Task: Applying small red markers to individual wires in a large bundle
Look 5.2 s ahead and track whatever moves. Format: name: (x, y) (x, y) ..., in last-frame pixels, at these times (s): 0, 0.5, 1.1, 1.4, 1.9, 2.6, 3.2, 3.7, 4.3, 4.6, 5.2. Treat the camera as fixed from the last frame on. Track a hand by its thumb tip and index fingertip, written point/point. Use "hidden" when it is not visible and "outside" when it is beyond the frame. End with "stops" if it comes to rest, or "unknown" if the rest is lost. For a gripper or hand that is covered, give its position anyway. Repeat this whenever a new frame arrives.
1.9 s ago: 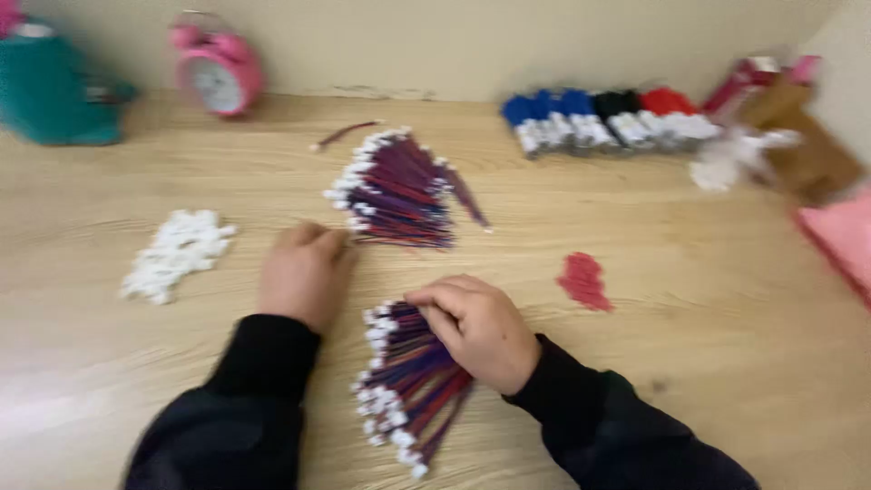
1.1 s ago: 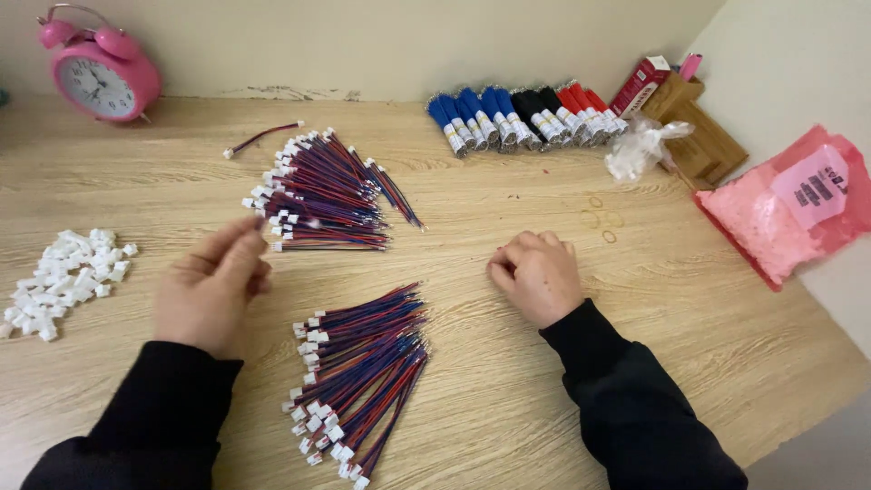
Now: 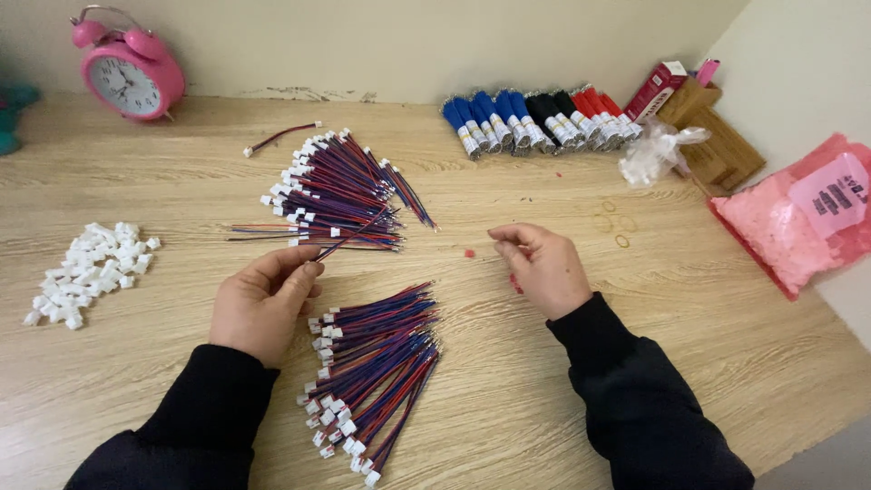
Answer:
red and blue wire with white connector: (350, 237) (352, 242) (352, 245) (350, 248) (353, 251) (351, 246) (354, 251) (321, 262) (321, 257) (327, 270) (333, 271)
small red marker: (470, 253) (463, 250) (466, 243) (459, 244) (388, 273) (360, 272) hidden hidden hidden (323, 269) (329, 271)
left hand: (314, 268)/(316, 251) (317, 271)/(320, 256) (319, 273)/(323, 256) (322, 272)/(327, 259) (372, 281)/(375, 267) (348, 271)/(355, 270) (341, 266)/(345, 264) (285, 257)/(276, 231) (307, 272)/(310, 259) (324, 274)/(325, 260) (315, 268)/(314, 238)
right hand: (497, 247)/(491, 238) (472, 249)/(468, 241) (472, 240)/(468, 234) (465, 238)/(457, 236) (394, 263)/(381, 259) (424, 250)/(415, 243) (359, 262)/(355, 272) (348, 246)/(347, 237) (328, 265)/(331, 253) (323, 272)/(324, 261) (327, 273)/(317, 261)

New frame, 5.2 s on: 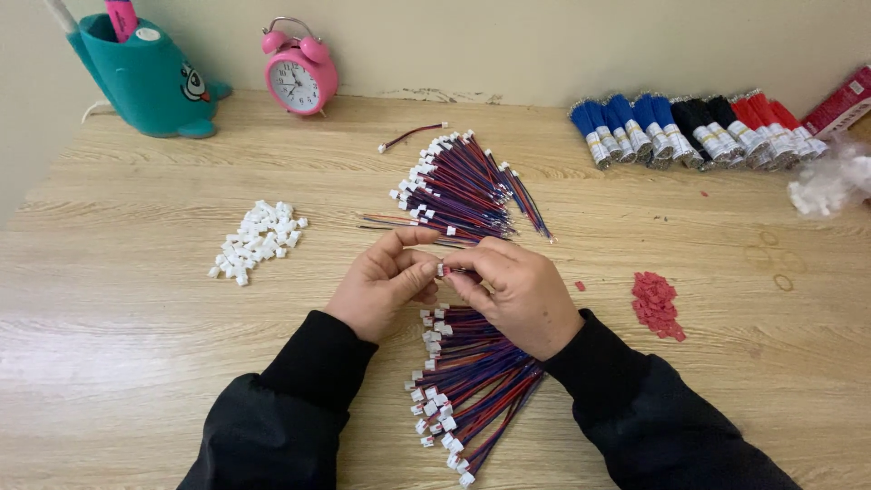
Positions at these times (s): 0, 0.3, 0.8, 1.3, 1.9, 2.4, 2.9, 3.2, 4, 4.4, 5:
red and blue wire with white connector: (452, 271) (454, 268) (452, 266) (451, 266) (451, 263) (447, 268) (455, 275) (450, 307) hidden hidden hidden
red and blue wire with white connector: hidden hidden hidden hidden hidden hidden hidden (463, 244) (488, 237) (470, 241) (455, 243)
left hand: (434, 266)/(435, 236) (435, 264)/(446, 269) (435, 263)/(447, 269) (439, 260)/(449, 265) (439, 254)/(448, 263) (434, 258)/(440, 268) (446, 266)/(450, 274) (410, 232)/(410, 223) (449, 229)/(448, 224) (436, 233)/(438, 227) (434, 262)/(433, 255)
right hand: (449, 273)/(442, 260) (452, 271)/(443, 257) (449, 266)/(439, 253) (450, 264)/(439, 253) (451, 263)/(440, 248) (449, 270)/(436, 258) (457, 276)/(441, 265) (454, 300)/(442, 293) (578, 284)/(583, 279) (583, 265)/(584, 259) (486, 246)/(483, 231)

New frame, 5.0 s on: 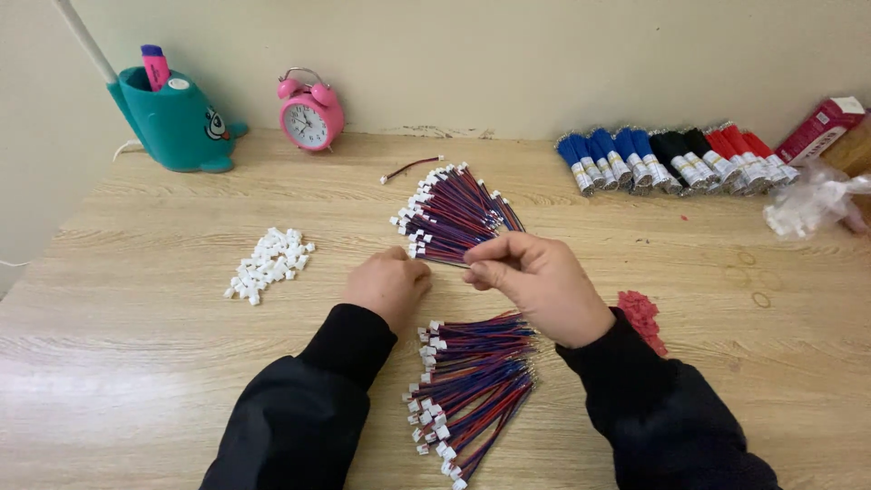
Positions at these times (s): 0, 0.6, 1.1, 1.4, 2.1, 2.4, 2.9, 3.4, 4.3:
red and blue wire with white connector: (446, 264) (454, 290) (452, 278) (451, 286) (457, 289) (453, 289) (446, 287) (451, 290) (451, 296)
small red marker: hidden (467, 258) (447, 276) (442, 286) (441, 290) (441, 289) (435, 287) (436, 288) hidden
left hand: (430, 282)/(428, 277) (414, 257)/(421, 244) (427, 273)/(439, 261) (429, 279)/(432, 267) (432, 283)/(433, 269) (431, 283)/(430, 266) (425, 280)/(423, 258) (426, 284)/(422, 260) (435, 287)/(431, 266)
right hand: (473, 265)/(470, 252) (467, 266)/(467, 250) (443, 278)/(439, 266) (439, 288)/(433, 274) (437, 290)/(431, 274) (434, 291)/(432, 275) (431, 291)/(426, 271) (438, 291)/(431, 280) (437, 296)/(433, 290)

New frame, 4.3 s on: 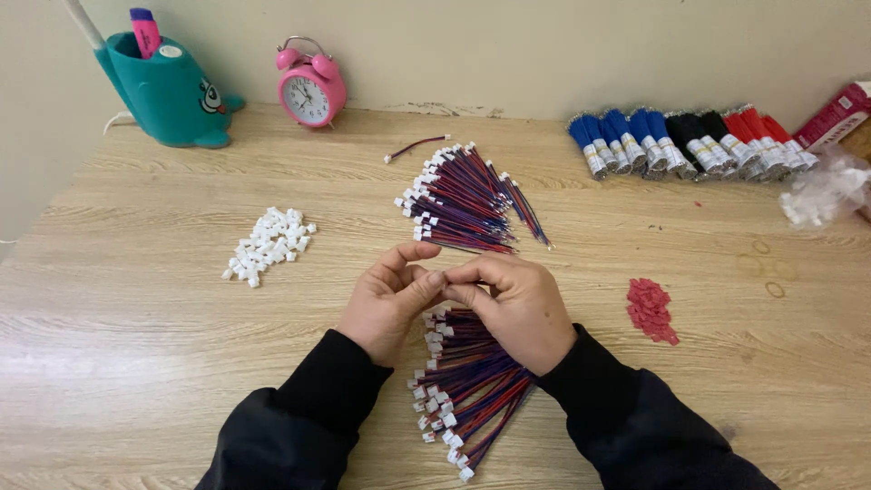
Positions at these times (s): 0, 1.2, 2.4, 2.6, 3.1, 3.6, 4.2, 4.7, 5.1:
red and blue wire with white connector: hidden hidden (480, 261) (479, 266) (464, 261) (452, 263) (467, 271) (465, 278) (464, 280)
small red marker: hidden hidden hidden hidden hidden (468, 261) (448, 274) (448, 280) (447, 281)
left hand: (440, 272)/(436, 250) (421, 240)/(417, 230) (435, 270)/(435, 258) (432, 269)/(437, 259) (436, 275)/(432, 254) (434, 269)/(433, 256) (439, 274)/(431, 256) (439, 280)/(431, 256) (439, 283)/(429, 255)
right hand: (444, 282)/(440, 275) (631, 264)/(621, 251) (600, 287)/(604, 285) (619, 270)/(614, 265) (617, 271)/(609, 261) (473, 266)/(467, 252) (448, 276)/(443, 268) (441, 287)/(437, 271) (443, 287)/(445, 274)

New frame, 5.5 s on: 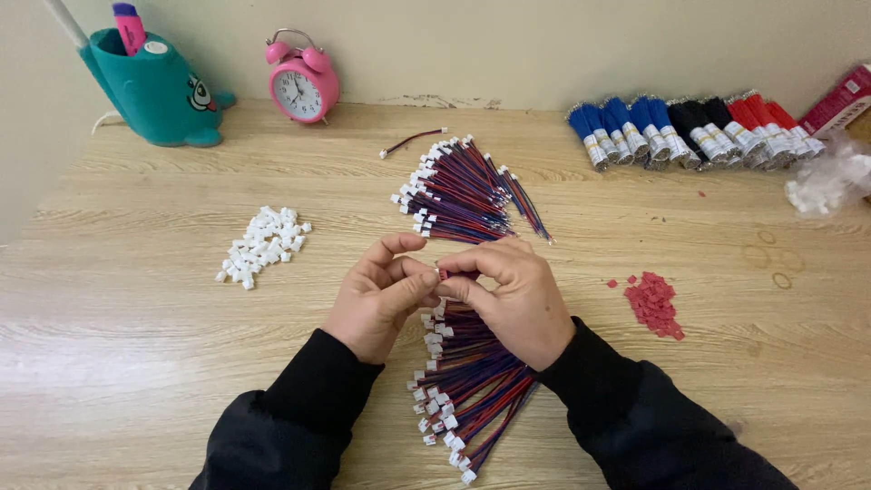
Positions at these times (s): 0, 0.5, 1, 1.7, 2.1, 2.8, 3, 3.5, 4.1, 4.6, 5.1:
red and blue wire with white connector: hidden hidden hidden hidden hidden hidden hidden hidden hidden (416, 233) (430, 246)
small bunch of red and blue wires: (525, 203) (525, 203) (525, 203) (525, 203) (525, 203) (525, 203) (518, 192) (529, 172) (455, 233) hidden hidden
left hand: (433, 277)/(421, 246) (429, 283)/(420, 247) (430, 272)/(417, 233) (429, 273)/(421, 241) (439, 281)/(428, 247) (431, 257)/(434, 247) (436, 264)/(438, 248) (446, 255)/(442, 245) (419, 238)/(416, 225) (389, 234)/(388, 223) (408, 255)/(405, 244)
right hand: (438, 281)/(437, 268) (441, 282)/(432, 274) (439, 273)/(430, 264) (439, 282)/(426, 274) (445, 287)/(429, 278) (528, 229)/(548, 215) (519, 221)/(538, 220) (547, 203)/(555, 211) (484, 252)/(488, 244) (612, 234)/(610, 225) (610, 282)/(614, 276)

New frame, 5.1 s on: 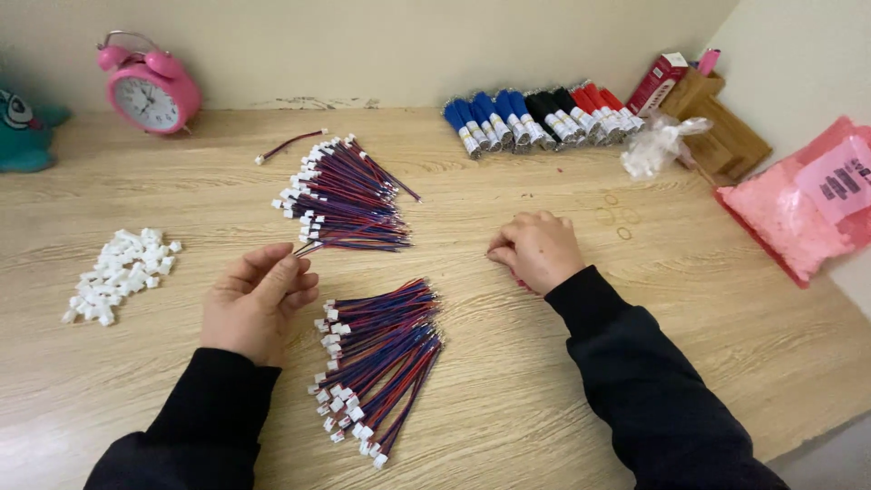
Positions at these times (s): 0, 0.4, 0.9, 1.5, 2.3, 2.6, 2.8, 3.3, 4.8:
small red marker: (440, 249) (440, 249) (440, 249) (354, 250) (222, 250) (257, 255) (258, 259) (257, 257) (249, 267)
right hand: (492, 256)/(496, 251) (479, 247)/(487, 244) (471, 231)/(471, 228) (448, 231)/(452, 220) (300, 256)/(288, 247) (298, 261)/(290, 255) (301, 263)/(284, 255) (301, 264)/(292, 254) (298, 265)/(285, 258)

